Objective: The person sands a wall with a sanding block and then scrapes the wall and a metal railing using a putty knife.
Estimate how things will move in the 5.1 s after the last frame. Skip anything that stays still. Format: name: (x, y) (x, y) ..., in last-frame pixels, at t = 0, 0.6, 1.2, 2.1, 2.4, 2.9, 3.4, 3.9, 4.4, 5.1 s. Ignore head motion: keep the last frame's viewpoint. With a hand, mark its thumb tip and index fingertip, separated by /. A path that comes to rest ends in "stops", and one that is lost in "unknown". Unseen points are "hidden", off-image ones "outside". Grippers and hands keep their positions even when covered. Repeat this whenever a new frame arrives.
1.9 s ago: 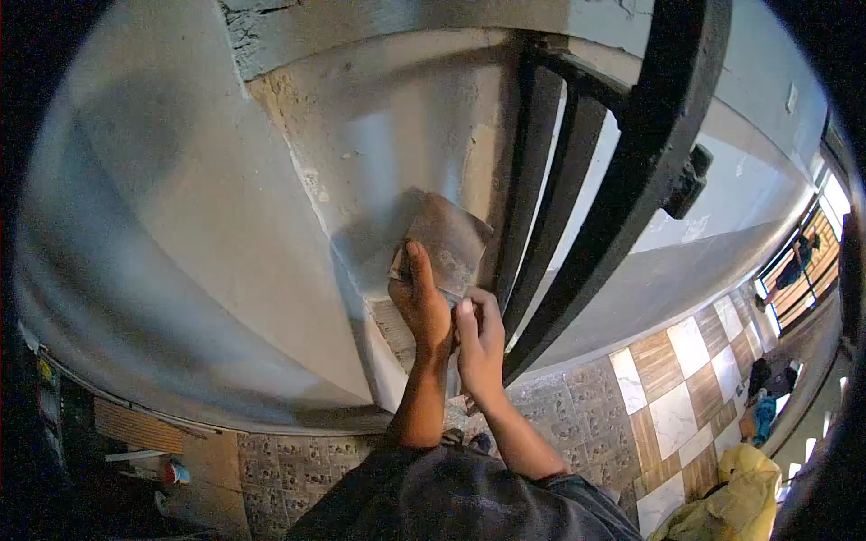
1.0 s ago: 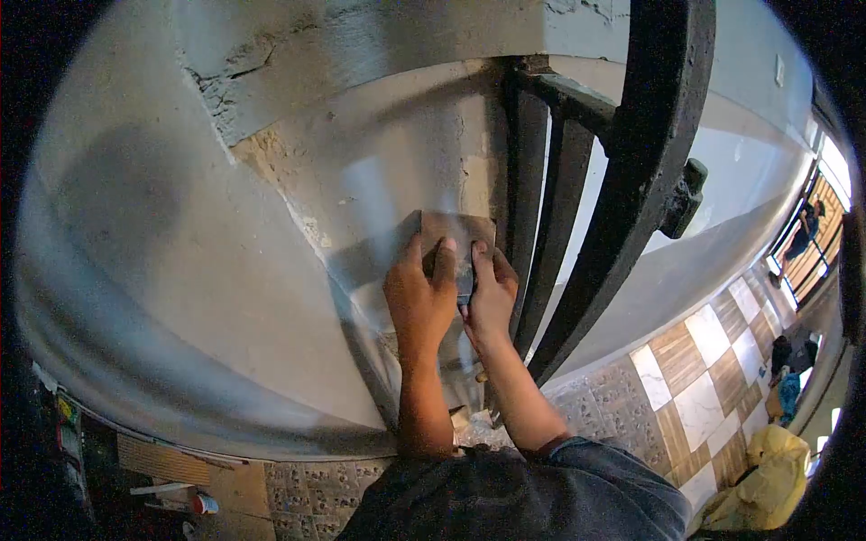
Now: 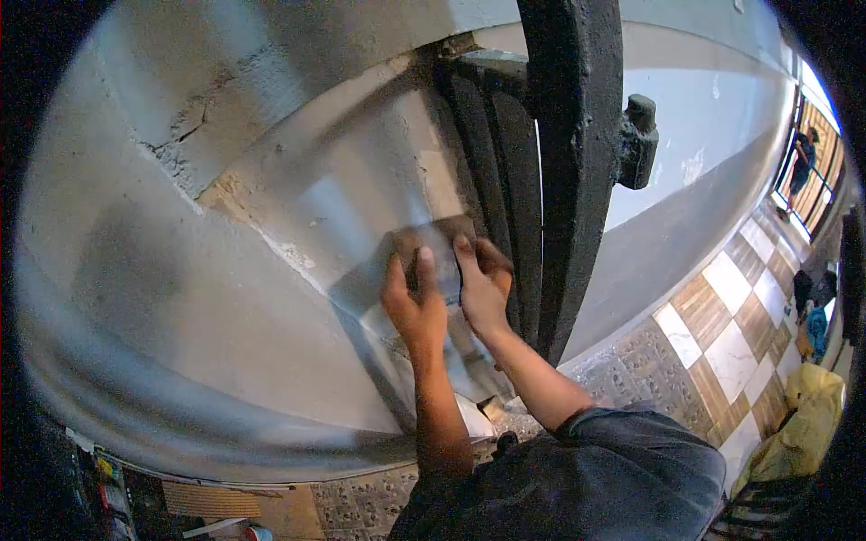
flat rectangular metal putty knife: (437, 258) (430, 249) (428, 240) (431, 237) (421, 212) (419, 209) (419, 203) (420, 224) (426, 240) (419, 197)
left hand: (426, 247)/(411, 243) (420, 237)/(407, 237) (418, 222)/(405, 223) (423, 216)/(409, 220) (415, 199)/(403, 200) (416, 189)/(401, 194) (412, 185)/(397, 185) (413, 209)/(396, 200) (418, 213)/(398, 212) (415, 184)/(398, 183)
right hand: (459, 234)/(453, 242) (455, 228)/(449, 233) (450, 225)/(446, 228) (455, 217)/(446, 215) (455, 197)/(446, 203) (446, 191)/(430, 198) (454, 185)/(434, 188) (444, 223)/(441, 212) (446, 230)/(450, 212) (441, 210)/(439, 201)

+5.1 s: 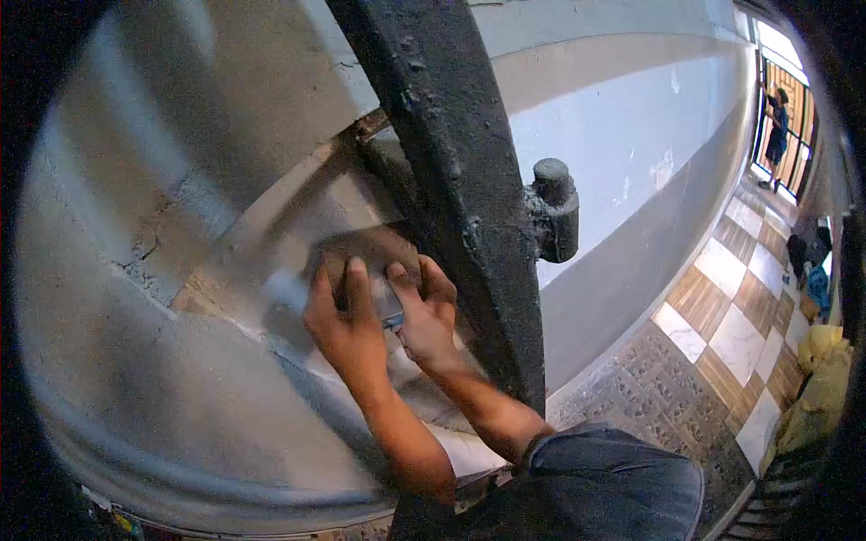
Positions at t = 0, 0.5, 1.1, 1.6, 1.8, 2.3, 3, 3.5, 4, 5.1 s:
flat rectangular metal putty knife: (371, 273) (383, 296) (368, 288) (382, 309) (374, 291) (391, 314) (394, 323) (404, 368) (428, 390) (497, 433)
left hand: (358, 268)/(346, 265) (364, 278)/(355, 282) (356, 270)/(346, 268) (370, 292)/(356, 287) (362, 282)/(353, 283) (378, 298)/(369, 296) (381, 305)/(373, 304) (403, 370)/(394, 365) (422, 403)/(406, 394) (475, 435)/(474, 428)
right hand: (396, 280)/(396, 268) (404, 290)/(399, 275) (398, 279)/(388, 268) (403, 298)/(400, 278) (397, 289)/(394, 271) (410, 311)/(406, 296) (414, 308)/(410, 296) (427, 371)/(414, 375) (612, 441)/(604, 438) (519, 457)/(511, 438)

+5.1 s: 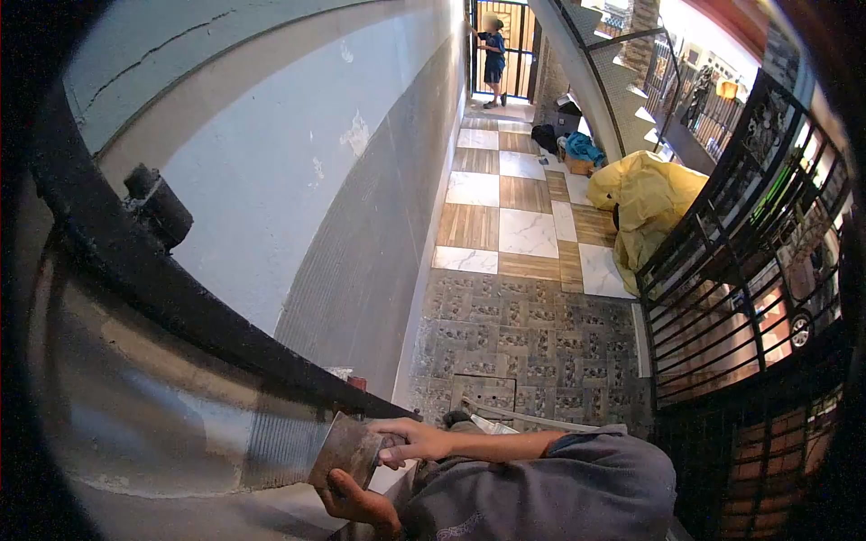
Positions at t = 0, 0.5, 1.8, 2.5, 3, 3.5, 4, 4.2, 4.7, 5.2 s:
flat rectangular metal putty knife: (346, 453) (337, 459) (324, 423) (225, 425) (203, 427) (187, 421) (209, 409) (205, 400) (177, 392) (159, 386)
left hand: (329, 469)/(328, 464) (320, 487)/(307, 472) (351, 442)/(342, 417) (216, 434)/(219, 421) (195, 437)/(190, 438) (186, 428)/(173, 435) (200, 421)/(202, 417) (188, 408)/(202, 404) (165, 394)/(159, 389) (149, 383)/(137, 378)
right hand: (382, 457)/(364, 448) (374, 458)/(379, 467) (373, 436)/(379, 449) (256, 440)/(260, 446) (225, 432)/(215, 412) (199, 414)/(193, 394) (227, 431)/(219, 402) (216, 395)/(218, 399) (189, 372)/(186, 367) (168, 362)/(167, 362)

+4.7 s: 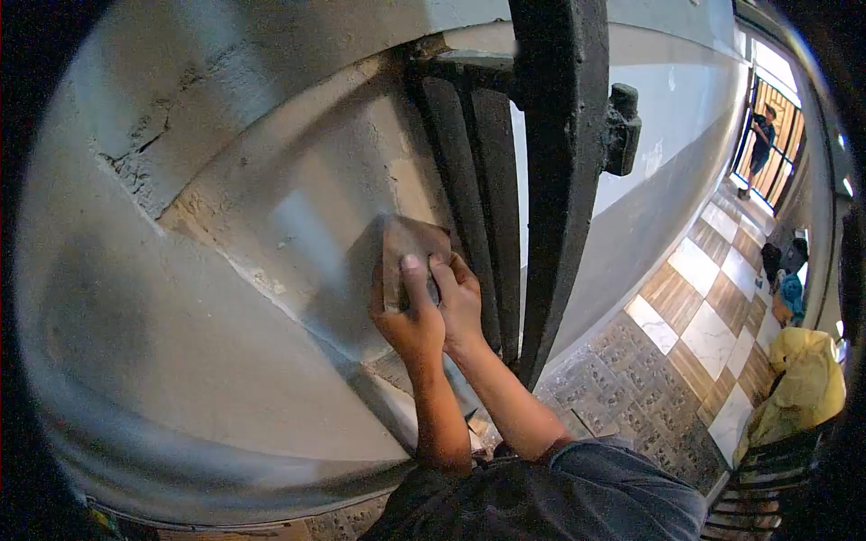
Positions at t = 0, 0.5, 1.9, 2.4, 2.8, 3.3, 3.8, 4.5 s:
flat rectangular metal putty knife: (414, 262) (407, 247) (414, 246) (419, 250) (401, 245) (403, 250) (411, 253) (414, 265)
left hand: (415, 259)/(398, 247) (410, 240)/(389, 225) (415, 224)/(393, 211) (423, 248)/(401, 241) (405, 247)/(389, 228) (402, 254)/(383, 231) (414, 254)/(395, 240) (418, 267)/(396, 247)
right hand: (439, 255)/(429, 247) (434, 236)/(423, 233) (418, 229)/(410, 216) (429, 256)/(430, 249) (475, 320)/(458, 324) (558, 478)/(558, 477) (544, 498)/(558, 486) (552, 534)/(540, 522)

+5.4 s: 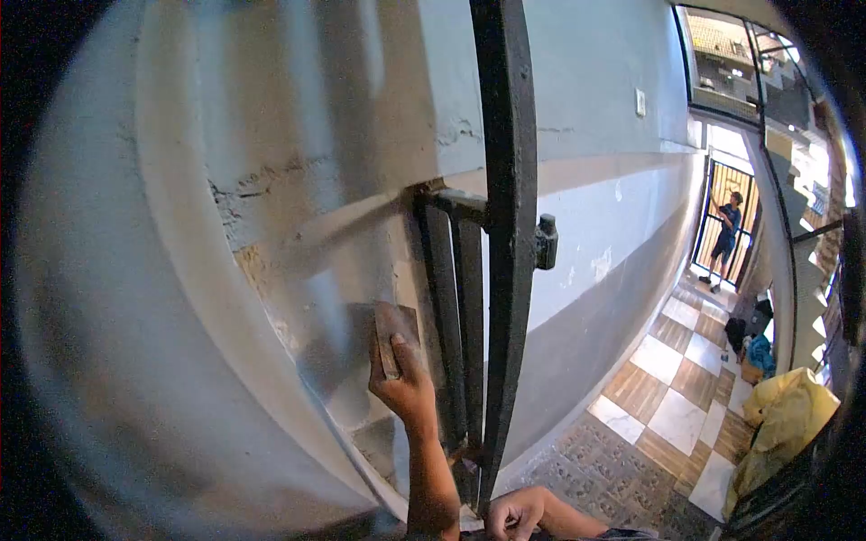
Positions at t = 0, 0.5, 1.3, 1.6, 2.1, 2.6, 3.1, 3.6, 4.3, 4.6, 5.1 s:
flat rectangular metal putty knife: (396, 339) (397, 335) (393, 341) (389, 348) (410, 355) (400, 364) (401, 350) (403, 337) (409, 335) (405, 323) (408, 336)
left hand: (399, 337)/(384, 330) (395, 336)/(385, 325) (387, 339)/(361, 323) (387, 347)/(382, 345) (413, 351)/(393, 363) (401, 358)/(390, 354) (391, 353)/(392, 351) (399, 336)/(388, 336) (407, 334)/(396, 333) (403, 323)/(388, 320) (402, 333)/(386, 332)
right hand: outside/(525, 540) (531, 522)/(527, 515) (506, 490)/(507, 501) (500, 499)/(503, 514) (526, 496)/(513, 528) (435, 394)/(412, 405) (419, 357)/(411, 357) (421, 330)/(416, 331) (430, 324)/(423, 326) (427, 312)/(417, 311) (427, 324)/(419, 326)

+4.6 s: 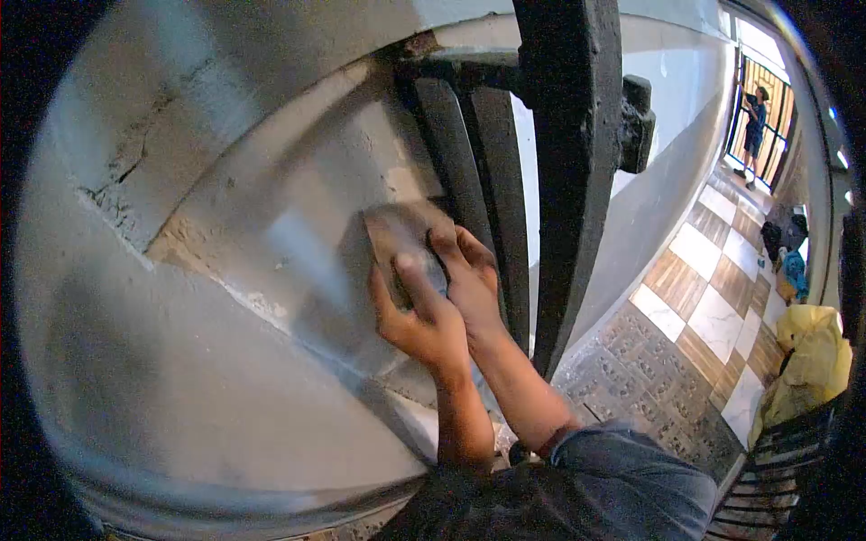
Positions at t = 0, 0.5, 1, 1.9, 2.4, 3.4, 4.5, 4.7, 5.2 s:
flat rectangular metal putty knife: (410, 253) (418, 270) (423, 276) (416, 261) (453, 342) (474, 379) (542, 408) (569, 401) (660, 368)
left hand: (404, 259)/(387, 252) (405, 273)/(387, 270) (415, 281)/(398, 272) (408, 265)/(385, 253) (435, 361)/(409, 341) (504, 423)/(426, 337) (556, 473)/(525, 354) (551, 415)/(531, 347) (530, 359)/(519, 329)
right hand: (438, 233)/(426, 231) (441, 248)/(432, 248) (444, 255)/(435, 254) (435, 236)/(418, 233) (477, 335)/(467, 332) (491, 380)/(483, 371) (516, 419)/(515, 382) (554, 414)/(546, 392) (648, 361)/(613, 369)

